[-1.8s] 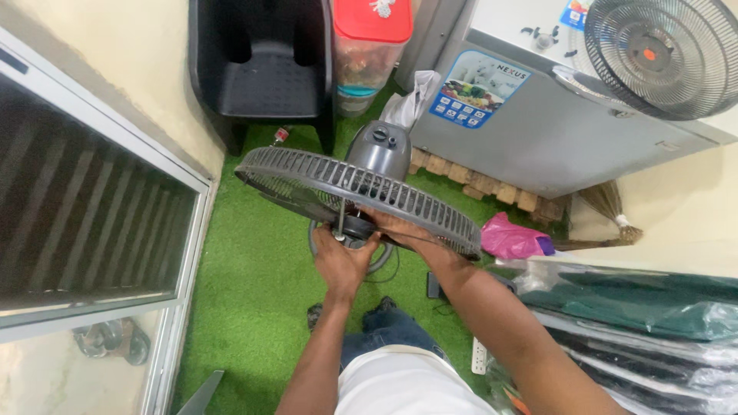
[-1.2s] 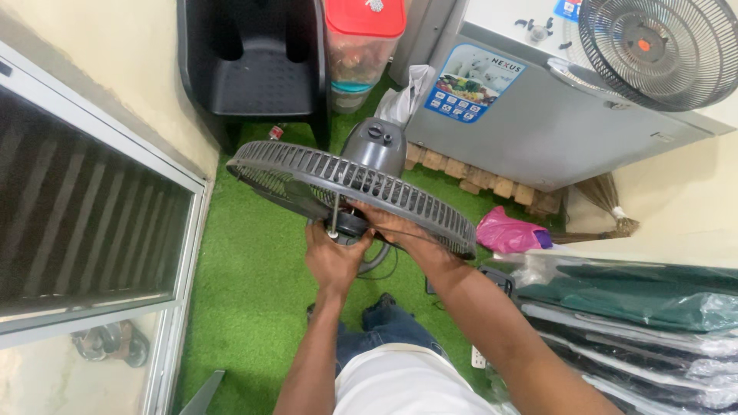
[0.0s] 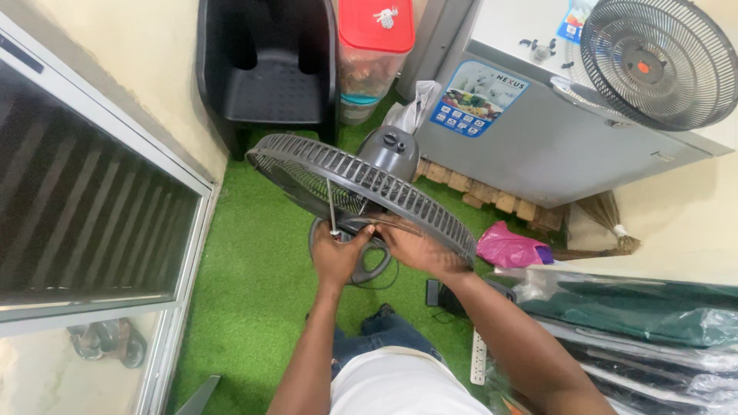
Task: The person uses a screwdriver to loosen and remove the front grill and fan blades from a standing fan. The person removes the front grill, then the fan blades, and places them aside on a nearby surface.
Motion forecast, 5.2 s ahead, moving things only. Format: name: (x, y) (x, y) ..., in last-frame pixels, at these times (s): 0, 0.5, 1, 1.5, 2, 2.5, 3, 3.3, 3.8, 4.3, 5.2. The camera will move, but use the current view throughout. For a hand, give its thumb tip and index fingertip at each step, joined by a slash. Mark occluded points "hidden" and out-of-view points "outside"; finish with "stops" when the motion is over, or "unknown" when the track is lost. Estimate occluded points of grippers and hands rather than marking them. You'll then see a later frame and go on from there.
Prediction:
screwdriver with red and white handle: (334, 231) (337, 231) (335, 231) (334, 236) (336, 235) (337, 234) (339, 239) (338, 238) (345, 251) (348, 250) (336, 249)
left hand: (372, 228)/(344, 223) (374, 230)/(346, 228) (369, 228)/(354, 227) (363, 227)/(354, 236) (361, 223)/(353, 229) (362, 223)/(352, 227) (378, 236)/(351, 226) (369, 229)/(355, 227) (356, 230)/(356, 235) (343, 221)/(356, 237) (351, 231)/(350, 235)
right hand: (381, 229)/(373, 218) (390, 229)/(376, 214) (389, 219)/(381, 204) (369, 271)/(363, 236) (414, 148)/(416, 131) (370, 161)/(370, 136) (370, 162)/(368, 140) (375, 160)/(378, 118) (389, 194)/(398, 127) (400, 197)/(414, 135) (491, 303)/(440, 296)

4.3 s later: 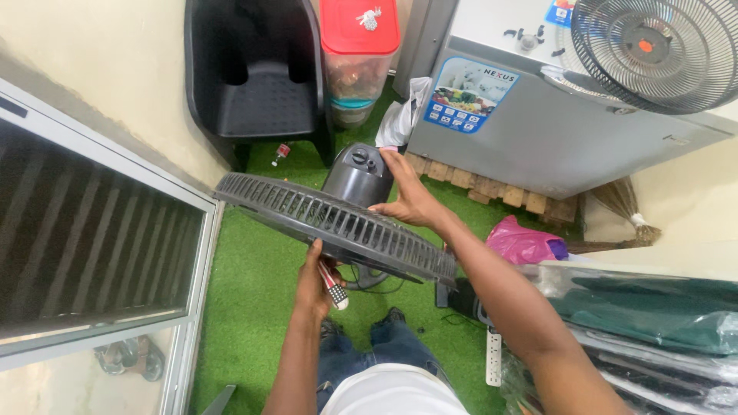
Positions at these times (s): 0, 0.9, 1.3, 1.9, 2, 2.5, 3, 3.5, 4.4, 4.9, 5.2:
grey standing fan: (338, 222) (335, 218) (337, 220) (337, 229) (342, 221) (320, 231) (320, 231) (337, 232) (350, 227) (347, 221) (343, 219)
black five-blade fan propeller: (331, 249) (330, 251) (331, 251) (298, 309) (244, 332) (244, 332) (244, 332) (272, 348) (350, 291) (354, 258) (345, 248)
screwdriver with red and white handle: (323, 269) (312, 267) (328, 325) (401, 334) (399, 343) (388, 357) outside (477, 365) (411, 352) (373, 282) (363, 278)
left hand: (315, 240)/(331, 254) (325, 249)/(327, 252) (323, 308)/(334, 307) (316, 267)/(323, 230) (297, 267)/(296, 236) (310, 297)/(314, 287) (294, 281)/(296, 273) (356, 264)/(321, 244) (352, 253)/(327, 248) (322, 264)/(315, 250) (299, 242)/(299, 233)
right hand: (370, 213)/(382, 149) (441, 332)/(395, 323) (335, 362)/(335, 317) (367, 335)/(364, 320) (365, 341)/(362, 328) (357, 358)/(353, 341) outside (431, 355)/(431, 348) (387, 314)/(382, 306) (366, 262)/(385, 231) (355, 263)/(361, 251)

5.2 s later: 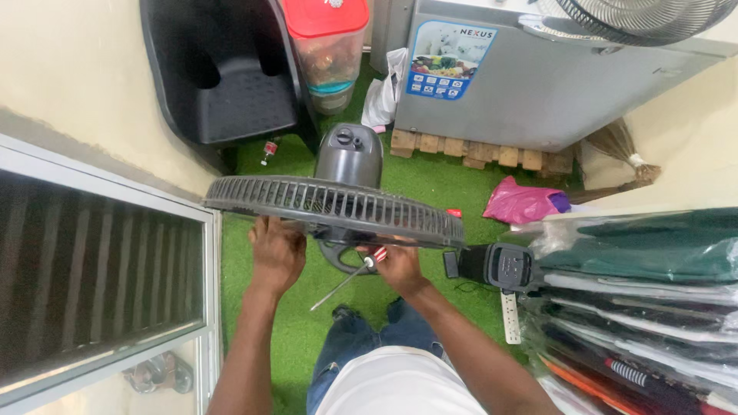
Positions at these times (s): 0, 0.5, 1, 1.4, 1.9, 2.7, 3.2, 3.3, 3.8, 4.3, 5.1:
black five-blade fan propeller: (339, 234) (349, 240) (354, 240) (359, 238) (348, 238) (335, 241) (333, 243) (333, 243) (326, 248) (337, 245) (327, 284)
screwdriver with red and white handle: (369, 263) (371, 267) (365, 259) (360, 258) (377, 245) (376, 243) (374, 246) (374, 247) (373, 248) (395, 278) (383, 253)
left hand: (298, 239)/(296, 230) (317, 239)/(314, 233) (327, 222)/(324, 203) (339, 232)/(339, 214) (342, 229)/(342, 212) (340, 223)/(341, 208) (338, 221)/(339, 207) (337, 221)/(339, 207) (339, 217)/(341, 205) (338, 212)/(339, 200) (349, 219)/(351, 217)
right hand: (358, 249)/(362, 237) (363, 252)/(374, 225) (359, 248)/(378, 222) (364, 248)/(378, 231) (357, 251)/(367, 233) (358, 253)/(362, 237) (356, 253)/(361, 236) (355, 254)/(361, 236) (354, 256)/(363, 248) (375, 268)/(379, 253) (360, 247)/(359, 244)

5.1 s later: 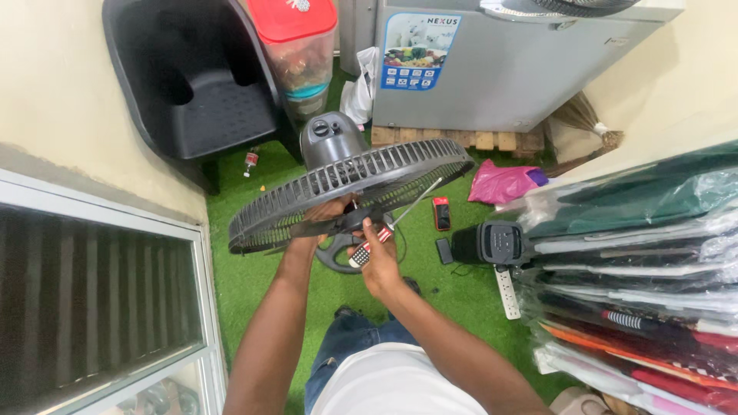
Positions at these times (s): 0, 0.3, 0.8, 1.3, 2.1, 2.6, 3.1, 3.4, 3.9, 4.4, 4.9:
grey standing fan: (349, 187) (353, 186) (349, 185) (352, 184) (351, 181) (353, 185) (353, 185) (319, 167) (330, 175) (323, 180) (308, 195)
black five-blade fan propeller: (361, 219) (360, 221) (353, 223) (353, 221) (350, 222) (354, 221) (358, 221) (372, 256) (397, 259) (431, 289) (547, 274)
screwdriver with red and white handle: (390, 227) (386, 228) (386, 224) (388, 222) (387, 221) (391, 219) (390, 222) (403, 248) (418, 258) (469, 270) (566, 262)
left hand: (352, 200)/(354, 198) (358, 201)/(358, 198) (354, 204)/(361, 188) (355, 200)/(358, 196) (355, 192)/(354, 187) (354, 209)/(352, 199) (358, 196)/(354, 197) (333, 169)/(338, 181) (342, 185)/(345, 198) (340, 192)/(339, 201) (445, 317)/(447, 310)
right hand: (367, 222)/(365, 222) (351, 230)/(362, 219) (350, 217)/(359, 216) (350, 219)/(361, 219) (358, 212)/(359, 211) (357, 216)/(364, 214) (353, 218)/(362, 218) (366, 248)/(377, 248) (391, 260)/(392, 260) (451, 305)/(436, 283) (532, 301)/(512, 290)

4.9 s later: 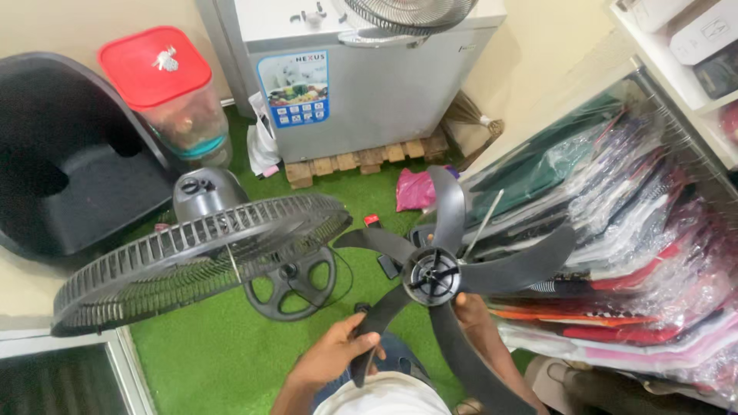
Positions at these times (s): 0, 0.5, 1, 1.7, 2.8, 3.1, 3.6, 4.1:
black five-blade fan propeller: (432, 277) (514, 160) (510, 81) (481, 53) outside outside outside outside
screwdriver with red and white handle: (467, 256) (525, 204) (568, 196) (535, 182) (460, 9) outside (447, 144) (415, 235)
left hand: (373, 335)/(377, 327) (417, 234)/(419, 233) (409, 178)/(413, 174) (406, 150)/(410, 150) (407, 210)/(408, 205) (413, 203)/(411, 197) (428, 149)/(416, 145) (408, 248)/(410, 227)
right hand: (443, 299)/(432, 292) (508, 205)/(489, 202) (586, 202)/(527, 205) (504, 193)/(494, 184) (442, 2)/(443, 3) outside (437, 144)/(420, 139) (401, 242)/(385, 212)

